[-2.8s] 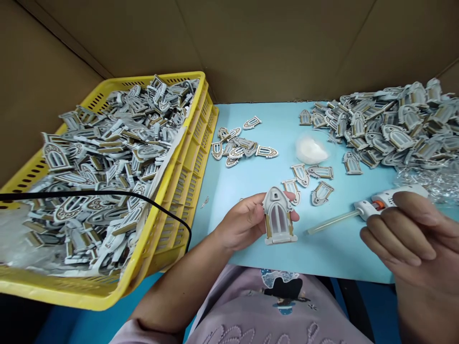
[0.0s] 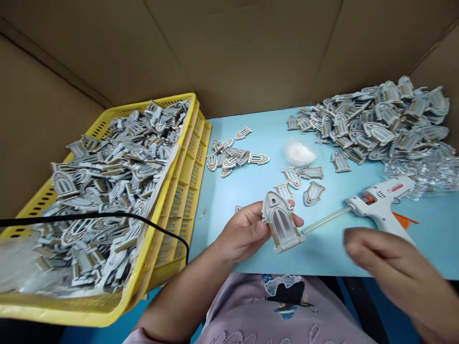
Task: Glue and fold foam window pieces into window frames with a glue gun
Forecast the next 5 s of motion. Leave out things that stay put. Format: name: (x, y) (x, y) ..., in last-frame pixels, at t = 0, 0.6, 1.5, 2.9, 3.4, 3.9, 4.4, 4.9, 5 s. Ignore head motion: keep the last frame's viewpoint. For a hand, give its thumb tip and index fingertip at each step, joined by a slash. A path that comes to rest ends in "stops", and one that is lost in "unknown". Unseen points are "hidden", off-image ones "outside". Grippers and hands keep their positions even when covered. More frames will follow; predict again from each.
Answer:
white and gold arched foam window: (281, 222) (351, 161) (340, 156) stops
white and gold arched foam window: (285, 192) (285, 192) (295, 227) (256, 208) (252, 199) (269, 223) (276, 227) (317, 207) (352, 175)
left hand: (269, 226)/(292, 209) (284, 212)/(275, 183) (293, 258)/(295, 192) (239, 213)/(270, 198) (234, 197)/(269, 194) (241, 220)/(295, 220) (252, 227)/(301, 223) (298, 229)/(301, 207) (297, 224)/(290, 198)

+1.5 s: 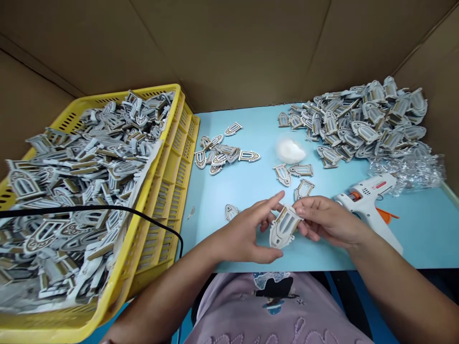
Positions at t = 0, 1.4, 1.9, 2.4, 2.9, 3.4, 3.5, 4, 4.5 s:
white and gold arched foam window: (285, 226) (244, 209) (240, 200) (257, 225) (264, 230) (306, 206) (339, 174) (331, 149) (331, 149)
white and gold arched foam window: (283, 175) (283, 175) (283, 175) (283, 175) (283, 175) (283, 175) (283, 175) (282, 175) (290, 231)
left hand: (281, 258)/(285, 192) (225, 216)/(258, 199) (220, 199)/(258, 194) (226, 224)/(283, 221) (237, 232)/(289, 224) (287, 229)/(290, 205) (286, 223)/(281, 197) (291, 188)/(277, 166) (276, 253)/(307, 205)
right hand: (294, 208)/(296, 223) (259, 239)/(253, 241) unknown

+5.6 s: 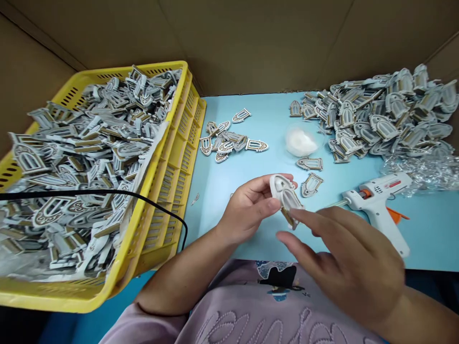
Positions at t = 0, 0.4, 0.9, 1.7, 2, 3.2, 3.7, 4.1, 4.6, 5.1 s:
white and gold arched foam window: (287, 201) (276, 196) (271, 203) (282, 209) (292, 212) (284, 214) (289, 222) (298, 230) (295, 220) (293, 226)
left hand: (281, 201)/(290, 180) (270, 193)/(280, 176) (254, 196)/(279, 181) (262, 199)/(287, 187) (275, 204)/(297, 194) (268, 201)/(292, 201) (271, 208)/(300, 203) (287, 222)/(306, 213) (294, 217)/(305, 203) (276, 208)/(305, 205)
right hand: (288, 231)/(295, 213) (301, 209)/(299, 218) (365, 200)/(360, 209) (313, 212)/(299, 208) (298, 204)/(294, 208) (294, 197)/(298, 212) (338, 199)/(334, 197) (309, 215)/(304, 216) (303, 204)/(302, 214) (341, 206)/(344, 221)

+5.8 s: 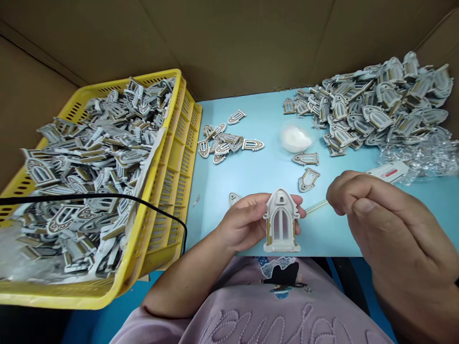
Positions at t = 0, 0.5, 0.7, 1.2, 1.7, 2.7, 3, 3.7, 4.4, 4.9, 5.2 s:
white and gold arched foam window: (281, 221) (279, 220) (279, 219) (278, 215) (278, 213) (270, 208) (270, 201) (271, 199) (273, 204) (278, 207) (274, 200)
left hand: (266, 204)/(299, 202) (264, 202)/(298, 201) (265, 201)/(298, 201) (262, 198)/(294, 199) (261, 197)/(293, 196) (254, 191)/(284, 189) (255, 186)/(280, 181) (254, 187)/(281, 178) (256, 192)/(285, 184) (270, 200)/(291, 189) (288, 209)/(287, 181)
right hand: (359, 196)/(348, 219) (329, 201)/(331, 216) (316, 202)/(317, 204) (307, 208)/(297, 189) (301, 207)/(290, 192) (364, 175)/(354, 203) (411, 146)/(330, 142) (346, 175)/(308, 176) (331, 186)/(307, 181) (294, 225)/(278, 193) (307, 199)/(293, 188)

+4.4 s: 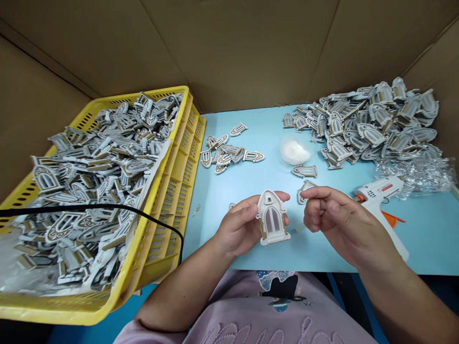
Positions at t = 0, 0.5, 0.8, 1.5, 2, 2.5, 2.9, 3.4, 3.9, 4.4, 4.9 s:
white and gold arched foam window: (273, 218) (278, 221) (274, 214) (268, 205) (276, 209) (276, 210) (275, 211) (275, 212) (276, 210) (277, 209) (281, 206)
left hand: (256, 206)/(284, 198) (270, 215)/(290, 203) (287, 223)/(286, 195) (255, 195)/(273, 184) (262, 198)/(281, 191) (264, 199)/(282, 191) (262, 200)/(282, 192) (263, 201)/(282, 192) (264, 199)/(283, 191) (266, 198)/(284, 191) (270, 196)/(280, 190)
right hand: (327, 202)/(305, 196) (293, 239)/(278, 208) (305, 214)/(292, 202) (301, 212)/(293, 217) (289, 228)/(283, 231) (290, 230)/(285, 232) (288, 231)/(285, 233) (288, 229)/(284, 233) (288, 229)/(285, 235) (289, 228)/(286, 235) (292, 225)/(291, 232)

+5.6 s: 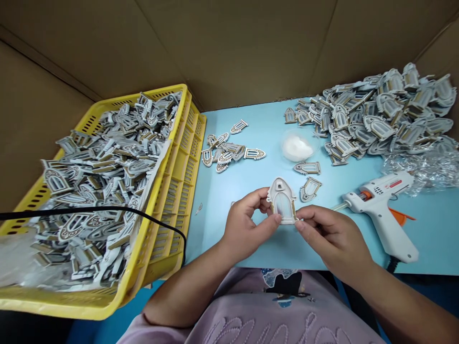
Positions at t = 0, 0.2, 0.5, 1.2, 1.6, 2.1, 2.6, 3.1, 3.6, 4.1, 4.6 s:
white and gold arched foam window: (283, 202) (282, 203) (281, 204) (280, 204) (280, 204) (288, 200) (352, 149) stops
white and gold arched foam window: (310, 189) (310, 189) (310, 189) (310, 189) (310, 189) (310, 189) (310, 189) (304, 196) (274, 219) (264, 220) (266, 223)
left hand: (282, 214)/(281, 198) (281, 215)/(281, 203) (277, 214)/(279, 208) (273, 211)/(276, 211) (270, 203)/(281, 208) (272, 195)/(279, 188) (307, 201)/(294, 182) (298, 208)/(300, 189) (275, 242)/(282, 204) (251, 219)/(280, 204) (259, 226)/(282, 212)
right hand: (295, 221)/(293, 227) (296, 223)/(292, 226) (295, 225)/(292, 227) (294, 225)/(292, 227) (294, 224)/(291, 228) (305, 214)/(302, 221) (361, 160)/(369, 167) (355, 165)/(355, 159) (289, 224)/(279, 199) (296, 227)/(288, 225) (288, 228)/(280, 233)

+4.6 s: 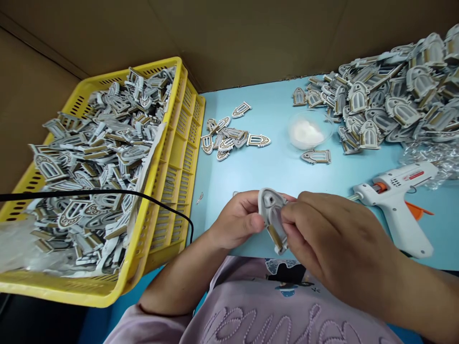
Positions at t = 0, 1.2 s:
left hand: (267, 224)/(291, 206) (260, 202)/(295, 213)
right hand: (298, 225)/(289, 229) (320, 218)/(314, 229)

